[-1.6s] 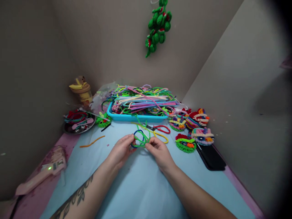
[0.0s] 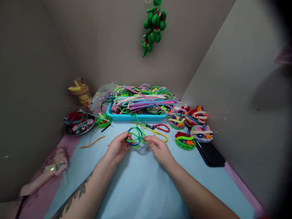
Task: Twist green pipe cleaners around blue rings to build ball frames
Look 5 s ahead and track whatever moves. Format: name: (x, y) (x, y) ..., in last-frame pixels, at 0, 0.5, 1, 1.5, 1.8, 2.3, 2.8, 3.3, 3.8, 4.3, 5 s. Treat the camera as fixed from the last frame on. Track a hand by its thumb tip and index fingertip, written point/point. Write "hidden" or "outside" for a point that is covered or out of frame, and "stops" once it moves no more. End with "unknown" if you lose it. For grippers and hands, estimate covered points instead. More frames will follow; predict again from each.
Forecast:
green and blue pipe cleaner ball frame: (135, 137) (143, 143) (146, 145) (146, 145) (143, 145) (142, 142) (142, 143) (142, 148) (139, 141) (143, 148) (145, 148)
left hand: (130, 133)/(130, 136) (141, 142)/(141, 149) (143, 142)/(143, 143) (144, 144)/(143, 147) (142, 143)/(142, 146) (142, 146)/(143, 147) (142, 146)/(142, 147) (142, 149)/(145, 147) (135, 135)/(134, 138) (142, 143)/(141, 147) (143, 143)/(141, 146)
right hand: (147, 140)/(143, 142) (146, 146)/(145, 147) (149, 146)/(147, 150) (146, 149)/(144, 151) (147, 147)/(144, 142) (148, 146)/(143, 144) (147, 146)/(144, 147) (147, 146)/(144, 149) (149, 138)/(146, 134) (148, 141)/(147, 135) (148, 145)/(147, 149)

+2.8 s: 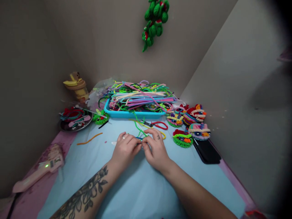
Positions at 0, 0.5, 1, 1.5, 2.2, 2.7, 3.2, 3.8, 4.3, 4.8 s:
green and blue pipe cleaner ball frame: (140, 140) (140, 146) (137, 138) (141, 145) (143, 145) (141, 143) (141, 145) (139, 142) (138, 140) (139, 143)
left hand: (140, 144)/(140, 144) (139, 146)/(143, 144) (133, 133)/(132, 135) (140, 140)/(139, 144) (141, 141)/(139, 143) (137, 138)/(136, 141) (142, 141)/(139, 147) (139, 142)/(139, 145) stops
right hand: (145, 143)/(142, 144) (145, 143)/(142, 146) (147, 135)/(144, 132) (146, 138)/(145, 132) (146, 142)/(145, 146) (143, 144)/(142, 144) (144, 143)/(140, 140) (143, 143)/(139, 141) (140, 142)/(140, 143) (142, 141)/(140, 141)

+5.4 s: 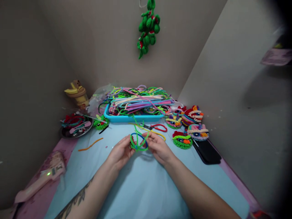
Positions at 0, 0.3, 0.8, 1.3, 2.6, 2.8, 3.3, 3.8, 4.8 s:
left hand: (132, 137)/(134, 135) (133, 137)/(134, 137) (136, 139)/(135, 142) (138, 142)/(138, 145) (131, 137)/(132, 138) (132, 138)/(132, 138) (130, 136)/(133, 135) (130, 135)/(133, 135) (139, 145)/(139, 147)
right hand: (146, 141)/(144, 136) (145, 144)/(144, 144) (146, 142)/(147, 143) (148, 138)/(147, 138) (142, 142)/(142, 143) (144, 141)/(143, 142) (142, 144)/(141, 146) (142, 145)/(141, 143) (144, 147)/(138, 145)

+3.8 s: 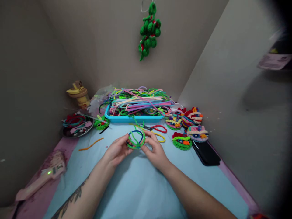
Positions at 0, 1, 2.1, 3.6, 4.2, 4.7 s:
green and blue pipe cleaner ball frame: (136, 140) (140, 146) (138, 141) (140, 146) (137, 143) (141, 143)
left hand: (130, 135)/(133, 135) (139, 145)/(139, 148) (135, 138)/(133, 142) (135, 140)/(134, 141) (133, 136)/(132, 140) (137, 140)/(137, 144)
right hand: (142, 145)/(141, 143) (144, 147)/(138, 145) (148, 138)/(145, 132) (147, 139)/(146, 136) (142, 145)/(146, 135) (144, 145)/(143, 148)

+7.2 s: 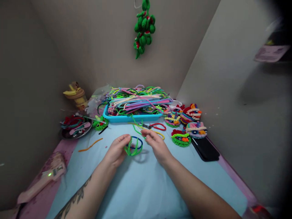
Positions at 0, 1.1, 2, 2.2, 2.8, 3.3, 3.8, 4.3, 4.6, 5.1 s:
green and blue pipe cleaner ball frame: (134, 146) (140, 151) (139, 140) (139, 139) (139, 140) (138, 139) (136, 139) (137, 141) (135, 140) (136, 143)
left hand: (133, 137)/(131, 138) (137, 141)/(135, 144) (135, 139)/(132, 139) (135, 138)/(133, 135) (137, 140)/(136, 142) (138, 143)/(139, 143) (137, 142)/(138, 145) (137, 144)/(139, 147) (139, 146)/(140, 148) (138, 144)/(137, 146)
right hand: (146, 136)/(142, 131) (144, 140)/(143, 143) (142, 142)/(140, 144) (143, 142)/(140, 143) (143, 142)/(140, 144) (143, 143)/(140, 144) (141, 145)/(138, 144) (142, 144)/(137, 141) (143, 144)/(138, 144) (142, 145)/(139, 144)

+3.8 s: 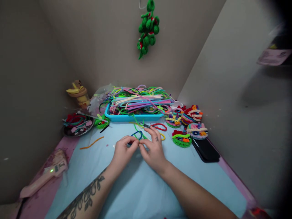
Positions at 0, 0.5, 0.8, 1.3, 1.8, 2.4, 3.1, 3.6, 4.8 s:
green and blue pipe cleaner ball frame: (138, 138) (138, 140) (136, 139) (138, 142) (139, 147) (136, 143) (139, 143) (131, 133) (136, 141)
left hand: (138, 141)/(139, 144) (138, 143)/(140, 146) (140, 145)/(142, 147) (139, 143)/(138, 145) (138, 141)/(140, 142) (133, 137)/(134, 141) (138, 139)/(137, 145) (125, 132)/(124, 132) (129, 136)/(131, 134)
right hand: (142, 144)/(139, 143) (144, 143)/(138, 140) (144, 143)/(140, 143) (143, 144)/(140, 144) (143, 143)/(142, 145) (142, 142)/(142, 139) (143, 142)/(140, 144) (151, 133)/(149, 128) (143, 140)/(143, 143)

